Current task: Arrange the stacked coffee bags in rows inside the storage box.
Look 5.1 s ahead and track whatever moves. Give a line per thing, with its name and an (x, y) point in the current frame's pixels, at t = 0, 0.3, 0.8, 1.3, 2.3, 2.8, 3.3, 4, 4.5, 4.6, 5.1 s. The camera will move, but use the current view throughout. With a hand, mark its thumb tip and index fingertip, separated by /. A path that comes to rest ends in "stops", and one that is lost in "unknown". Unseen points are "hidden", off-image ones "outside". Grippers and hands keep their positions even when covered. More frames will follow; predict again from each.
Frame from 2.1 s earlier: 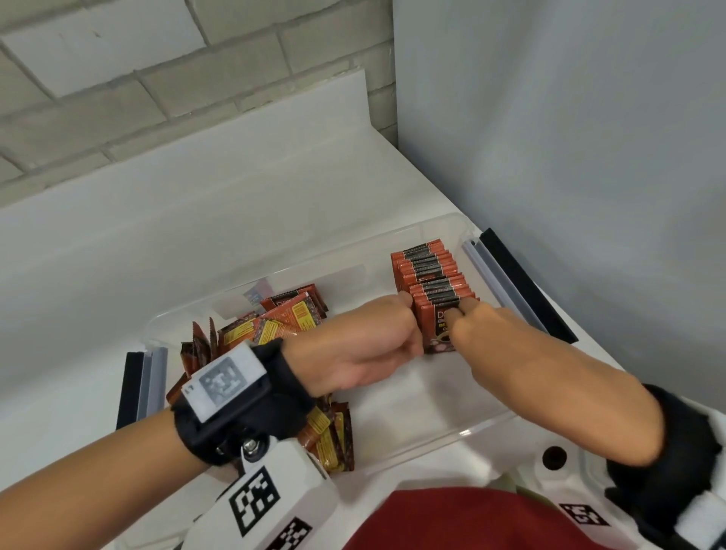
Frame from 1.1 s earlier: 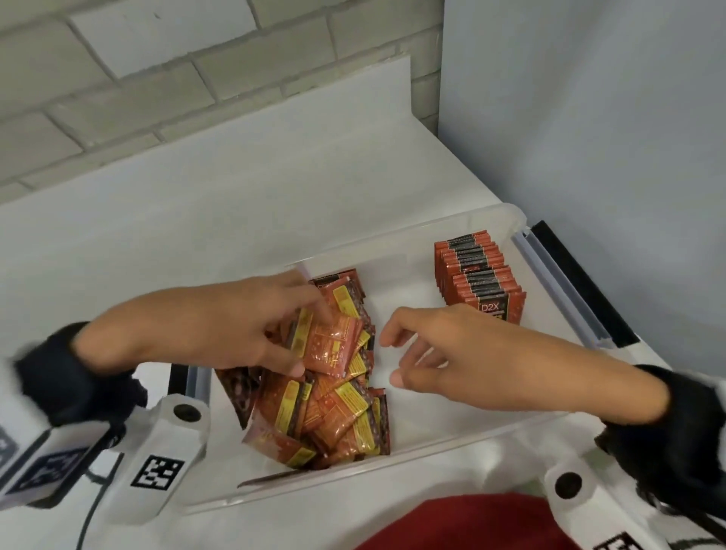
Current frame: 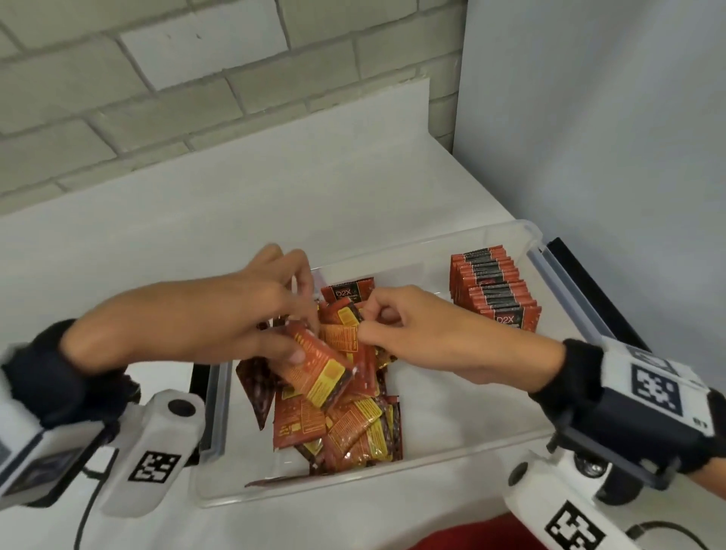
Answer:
bunch of red-orange coffee sachets: (329, 357) (372, 313) (478, 247) (491, 240) (467, 240) (474, 212) (473, 204) (472, 201) (479, 200) (476, 203) (491, 214)
left hand: (315, 362)/(316, 353) (367, 300)/(351, 292) (483, 228)/(466, 200) (493, 221)/(520, 202) (458, 199)/(472, 211) (449, 195)/(467, 183) (472, 211)/(476, 149) (477, 196)/(471, 144) (466, 199)/(465, 135) (468, 200)/(466, 136) (442, 168)/(500, 170)
right hand: (346, 330)/(356, 333) (396, 275)/(387, 286) (495, 238)/(488, 204) (490, 235)/(509, 180) (473, 262)/(485, 196) (514, 226)/(528, 220) (511, 220)/(489, 227) (535, 204)/(514, 206) (552, 202)/(531, 198) (543, 205)/(528, 200) (523, 216)/(500, 198)

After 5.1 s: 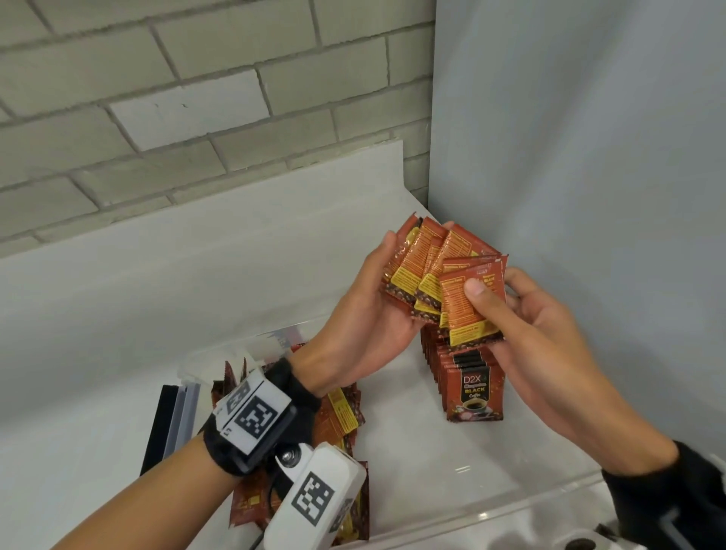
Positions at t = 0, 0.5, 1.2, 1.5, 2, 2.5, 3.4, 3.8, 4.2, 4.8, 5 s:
bunch of red-orange coffee sachets: (448, 281) (462, 285) (490, 302) (500, 302) (476, 309) (482, 313) (490, 329) (525, 319) (523, 341) (556, 309) (559, 312)
left hand: (400, 239)/(456, 238) (426, 264)/(473, 262) (507, 383)/(499, 189) (480, 360)/(498, 232) (487, 358)/(496, 252) (500, 351)/(508, 278) (501, 413)/(521, 247) (469, 298)/(479, 265) (461, 303)/(466, 289) (469, 305)/(483, 268) (462, 300)/(481, 263)
right hand: (475, 287)/(456, 266) (476, 286)/(448, 268) (481, 289)/(472, 264) (478, 298)/(476, 278) (505, 312)/(471, 285) (459, 313)/(445, 278) (452, 338)/(441, 317) (485, 314)/(459, 285) (527, 289)/(465, 300) (512, 299)/(501, 264) (513, 299)/(506, 258)

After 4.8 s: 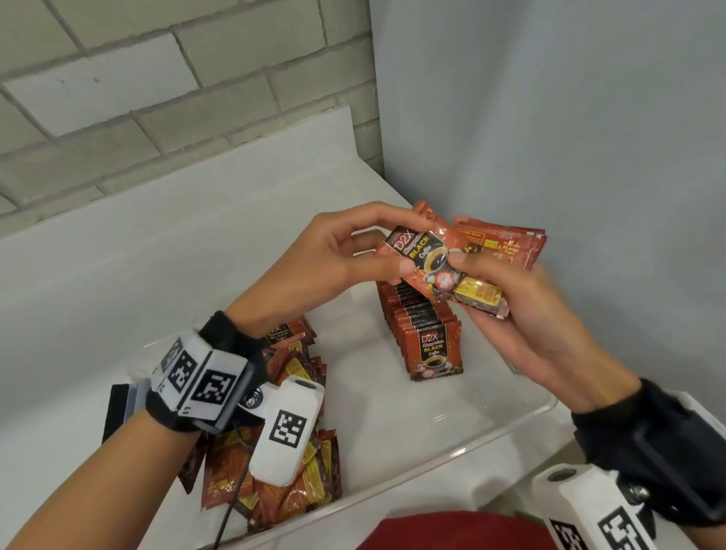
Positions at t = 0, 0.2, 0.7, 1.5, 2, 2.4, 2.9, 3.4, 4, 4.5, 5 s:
bunch of red-orange coffee sachets: (497, 259) (499, 261) (517, 256) (508, 258) (500, 256) (479, 257) (476, 277) (482, 274) (508, 259) stops
red D2X coffee sachet: (422, 252) (423, 250) (435, 348) (446, 348) (448, 350) (442, 356) (442, 356) (442, 356) (442, 356) hidden hidden
red D2X coffee sachet: hidden hidden hidden hidden hidden hidden (432, 233) (418, 283) (438, 296) (449, 394) (449, 355)
left hand: (413, 264)/(424, 225) (405, 259)/(422, 220) (414, 348)/(449, 335) (421, 354)/(450, 345) (437, 374)/(466, 354) (406, 296)/(413, 309) (414, 244)/(418, 219) (417, 258)/(425, 238) (421, 307)/(444, 288) (440, 399)/(472, 394) (431, 354)/(450, 352)
right hand: (453, 253)/(445, 221) (454, 253)/(449, 214) (490, 223)/(492, 222) (483, 225)/(472, 218) (505, 212)/(484, 210) (472, 256)/(458, 204) (448, 246)/(424, 221) (442, 268)/(427, 223) (483, 225)/(482, 196) (490, 222)/(484, 199) (488, 221)/(481, 200)

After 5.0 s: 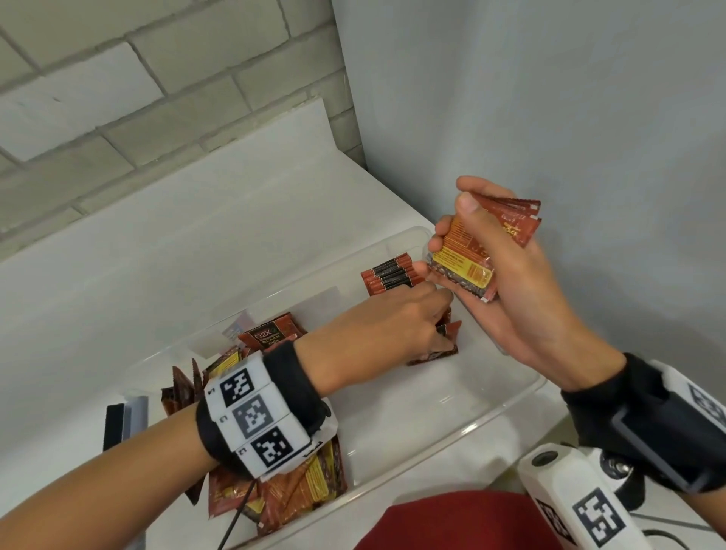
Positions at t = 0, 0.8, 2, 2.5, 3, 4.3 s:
bunch of red-orange coffee sachets: (482, 246) (482, 233) (452, 269) (472, 249) (494, 242) (481, 247)
red D2X coffee sachet: (440, 341) (442, 342) (425, 350) (425, 350) (425, 350) hidden
red D2X coffee sachet: hidden hidden (404, 266) (406, 258) (435, 314) (445, 336)
left hand: (422, 342)/(441, 339) (446, 360)/(464, 341) (394, 247)/(405, 236) (400, 241)/(391, 194) (416, 336)/(442, 314) (443, 353)/(436, 347)
right hand: (459, 205)/(452, 184) (490, 205)/(467, 171) (425, 229)/(388, 227) (424, 242)/(417, 201) (471, 191)/(466, 184) (459, 202)/(446, 196)

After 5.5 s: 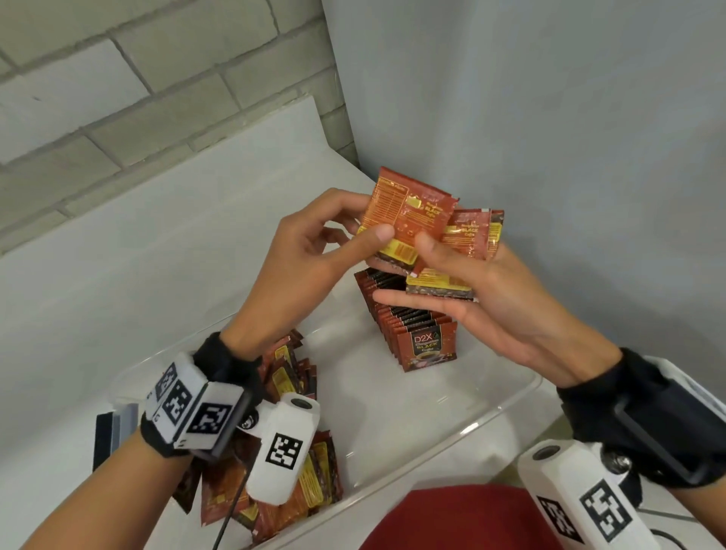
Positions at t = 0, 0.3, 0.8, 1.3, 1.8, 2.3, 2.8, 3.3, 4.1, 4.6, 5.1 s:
bunch of red-orange coffee sachets: (459, 255) (449, 264) (468, 244) (467, 243) (470, 242) (469, 243) (470, 241) (465, 235) hidden hidden hidden
red D2X coffee sachet: (406, 219) (394, 264) (397, 252) (400, 264) (447, 382) (449, 338) (446, 336) (431, 351) stops
red D2X coffee sachet: hidden hidden hidden hidden hidden hidden hidden hidden (445, 264) (465, 244) (467, 243)
left hand: (387, 226)/(391, 210) (391, 239)/(402, 226) (354, 196)/(373, 170) (391, 267)/(405, 245) (442, 388)/(458, 382) (463, 342)/(465, 313) (440, 353)/(440, 356) (431, 309)/(420, 317) (385, 233)/(388, 217) (355, 197)/(380, 181) (384, 235)/(396, 202)
right hand: (415, 240)/(390, 217) (448, 205)/(384, 227) (418, 242)/(408, 212) (435, 218)/(409, 219) (475, 188)/(425, 207) (474, 190)/(423, 209) (483, 184)/(428, 205) (457, 224)/(439, 209) (464, 194)/(391, 218) (424, 236)/(405, 221) (437, 212)/(398, 212)

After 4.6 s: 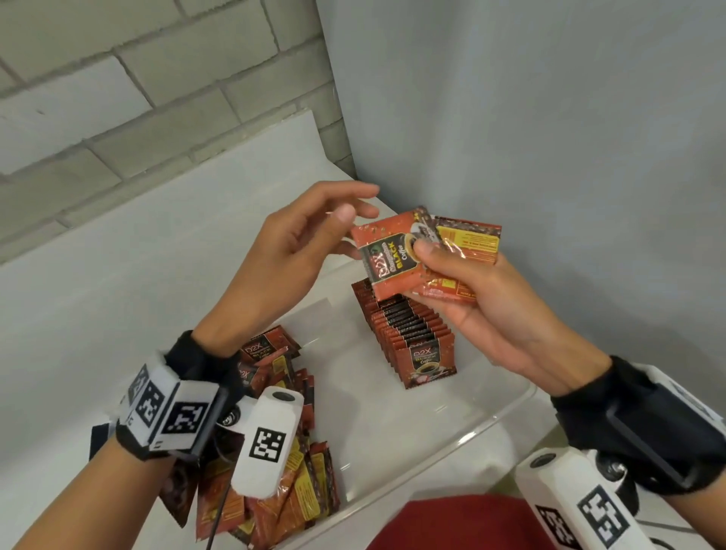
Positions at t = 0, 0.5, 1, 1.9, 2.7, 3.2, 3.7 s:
red D2X coffee sachet: (397, 253) (390, 244) (426, 417) (444, 356) (428, 364) stops
red D2X coffee sachet: (459, 256) (462, 255) (469, 249) (468, 247) (456, 232) (401, 255) (388, 255)
left hand: (352, 211)/(377, 195) (380, 247)/(392, 216) (430, 420)/(455, 413) (421, 365)/(420, 369) (410, 287)/(426, 288) (366, 238)/(382, 233) (353, 244)/(357, 234)
right hand: (420, 249)/(401, 233) (432, 225)/(395, 225) (479, 199)/(428, 219) (479, 199)/(426, 217) (447, 223)/(427, 203) (414, 271)/(398, 208) (425, 261)/(420, 278)

